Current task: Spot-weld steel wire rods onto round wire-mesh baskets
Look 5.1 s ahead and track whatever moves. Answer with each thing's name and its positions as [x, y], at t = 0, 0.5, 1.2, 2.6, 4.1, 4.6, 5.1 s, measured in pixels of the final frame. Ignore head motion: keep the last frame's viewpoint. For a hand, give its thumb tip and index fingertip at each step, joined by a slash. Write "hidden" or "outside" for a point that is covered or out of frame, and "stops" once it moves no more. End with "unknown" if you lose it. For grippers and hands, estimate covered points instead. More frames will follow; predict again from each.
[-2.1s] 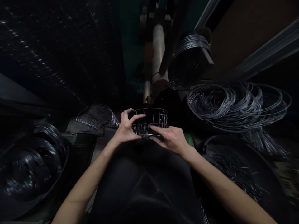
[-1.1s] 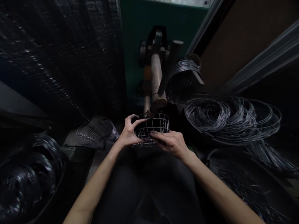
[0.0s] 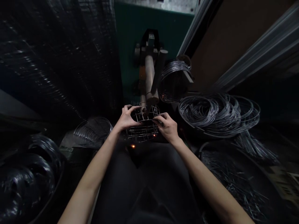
round wire-mesh basket: [143, 123] [142, 119] [142, 132] [142, 127] hidden hidden hidden
short steel wire rod: hidden hidden [152, 142] [145, 122] hidden hidden hidden
left hand: [141, 125]/[140, 108] [135, 130]/[127, 104] [137, 144]/[138, 124] [142, 135]/[141, 114] unknown
right hand: [154, 120]/[153, 120] [173, 121]/[166, 123] [156, 147]/[156, 146] [148, 129]/[145, 123] [246, 171]/[240, 164] [218, 167]/[217, 166] [212, 165]/[211, 162]

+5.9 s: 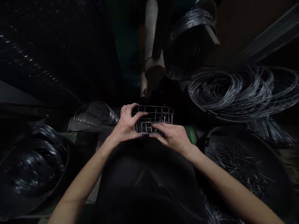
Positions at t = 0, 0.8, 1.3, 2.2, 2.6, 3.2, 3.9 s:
round wire-mesh basket: [153, 120] [150, 106] [149, 109] [145, 97] [142, 98] [147, 117] [147, 111]
short steel wire rod: [152, 123] [148, 106] [148, 104] hidden hidden hidden hidden
left hand: [145, 132]/[146, 113] [141, 121]/[141, 100] [140, 118]/[140, 97] [136, 109]/[130, 79] [130, 111]/[113, 85] [143, 132]/[142, 109] [143, 124]/[141, 101]
right hand: [152, 132]/[151, 126] [152, 118]/[146, 116] [153, 115]/[146, 111] [168, 98]/[163, 98] [178, 145]/[178, 147] [148, 127]/[148, 124] [151, 119]/[146, 114]

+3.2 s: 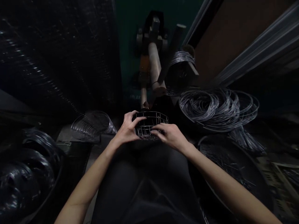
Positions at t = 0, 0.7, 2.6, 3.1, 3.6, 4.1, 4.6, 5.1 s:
short steel wire rod: hidden hidden hidden hidden hidden [157, 138] [146, 124] [151, 121]
left hand: [145, 138]/[145, 118] [145, 132]/[144, 111] unknown
right hand: [151, 133]/[150, 131] [153, 127]/[148, 122] [214, 156]/[212, 154] [218, 157]/[217, 155] unknown

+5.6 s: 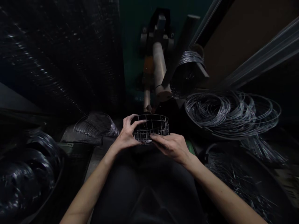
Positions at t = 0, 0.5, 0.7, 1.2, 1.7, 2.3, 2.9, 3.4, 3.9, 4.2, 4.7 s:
round wire-mesh basket: [150, 128] [150, 124] [150, 126] [148, 121] [147, 117] [146, 115] [150, 140] [153, 143] [150, 133] [149, 129] [147, 124]
short steel wire rod: [152, 127] [152, 120] [153, 120] hidden hidden hidden hidden hidden hidden hidden hidden
left hand: [145, 143]/[145, 122] [146, 136]/[144, 115] [146, 137]/[144, 115] [145, 128]/[143, 106] [145, 119]/[142, 98] [138, 127]/[126, 101] [141, 154]/[144, 126] [149, 154]/[151, 130] [147, 144]/[147, 124] [147, 141]/[146, 121] [147, 135]/[147, 116]
right hand: [155, 140]/[150, 136] [155, 133]/[151, 128] [155, 132]/[150, 128] [155, 121]/[153, 117] [163, 112]/[166, 108] [181, 156]/[179, 158] [157, 156]/[158, 157] [156, 157]/[153, 148] [155, 144]/[152, 138] [155, 141]/[151, 135] [156, 134]/[151, 128]

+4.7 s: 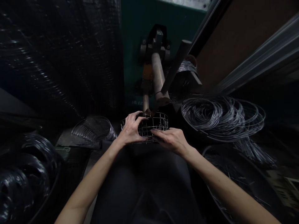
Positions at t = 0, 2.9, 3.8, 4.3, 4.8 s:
round wire-mesh basket: [147, 127] [85, 126] [93, 130] stops
oval wire basket jig: hidden [150, 125] [151, 170] [150, 164] [152, 173]
left hand: [147, 138]/[147, 120] [72, 114]/[72, 113] [95, 139]/[100, 138] [139, 147]/[140, 140] [139, 144]/[142, 131]
right hand: [155, 136]/[150, 131] [167, 114]/[161, 114] [183, 140]/[180, 142] [187, 65]/[183, 67] [241, 133]/[259, 106]

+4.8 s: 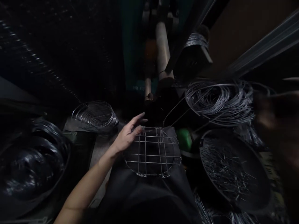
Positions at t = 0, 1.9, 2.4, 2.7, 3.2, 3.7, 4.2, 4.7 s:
oval wire grid: hidden [147, 150] [147, 150] [153, 152] stops
steel wire ring: hidden hidden hidden hidden [159, 161] [153, 155] stops
left hand: [141, 127]/[143, 115] [29, 173]/[18, 177] outside unknown

